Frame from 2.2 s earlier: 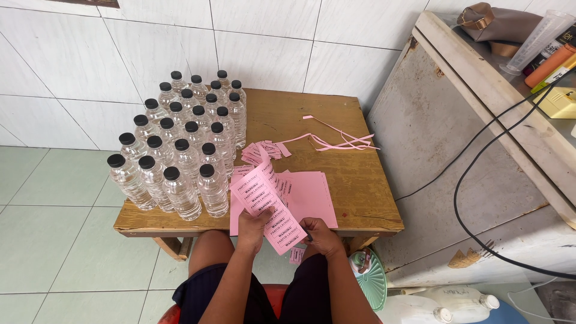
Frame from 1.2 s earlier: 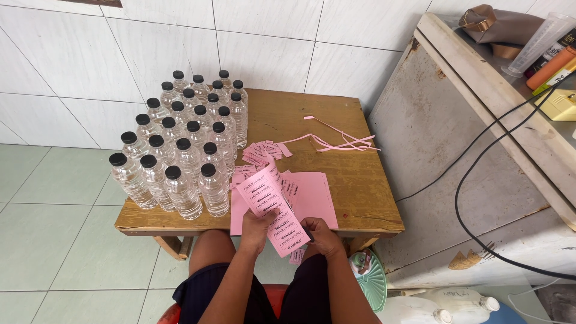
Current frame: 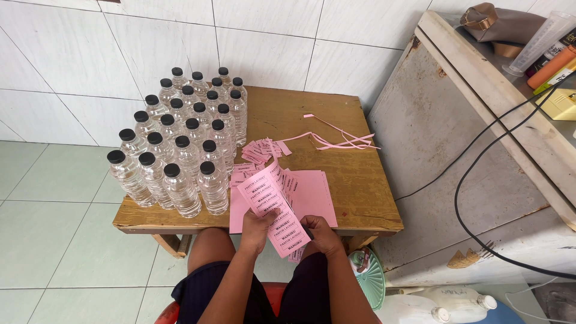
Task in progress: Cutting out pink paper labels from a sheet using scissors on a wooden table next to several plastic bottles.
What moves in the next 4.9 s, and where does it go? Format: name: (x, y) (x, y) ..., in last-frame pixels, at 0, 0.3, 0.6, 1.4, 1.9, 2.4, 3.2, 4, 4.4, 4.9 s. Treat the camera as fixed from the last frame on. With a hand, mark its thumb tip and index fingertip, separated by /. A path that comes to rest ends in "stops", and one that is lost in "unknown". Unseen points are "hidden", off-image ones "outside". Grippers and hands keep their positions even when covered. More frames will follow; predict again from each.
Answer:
left hand: (283, 210)/(275, 199) (283, 210)/(275, 199) (283, 210)/(275, 199) (270, 200)/(263, 192) (275, 200)/(267, 189) stops

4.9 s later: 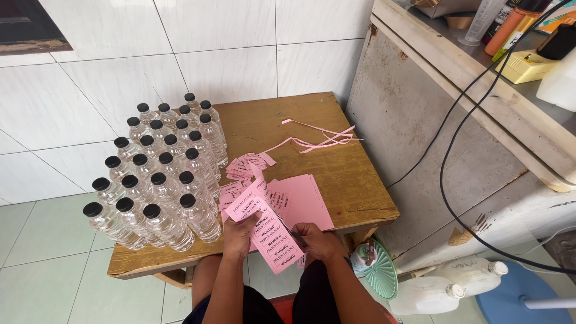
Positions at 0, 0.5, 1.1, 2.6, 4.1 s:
left hand: (264, 211)/(256, 202) (263, 211)/(255, 203) (263, 211)/(255, 203) (249, 210)/(244, 207) (257, 214)/(253, 209)

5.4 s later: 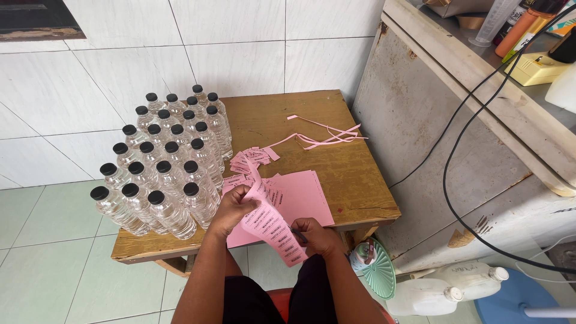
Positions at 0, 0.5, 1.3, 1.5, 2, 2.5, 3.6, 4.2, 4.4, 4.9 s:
left hand: (261, 206)/(258, 198) (267, 198)/(261, 191) (263, 201)/(255, 191) (263, 201)/(256, 191) (265, 201)/(259, 191) (266, 200)/(259, 190) (274, 204)/(264, 192) stops

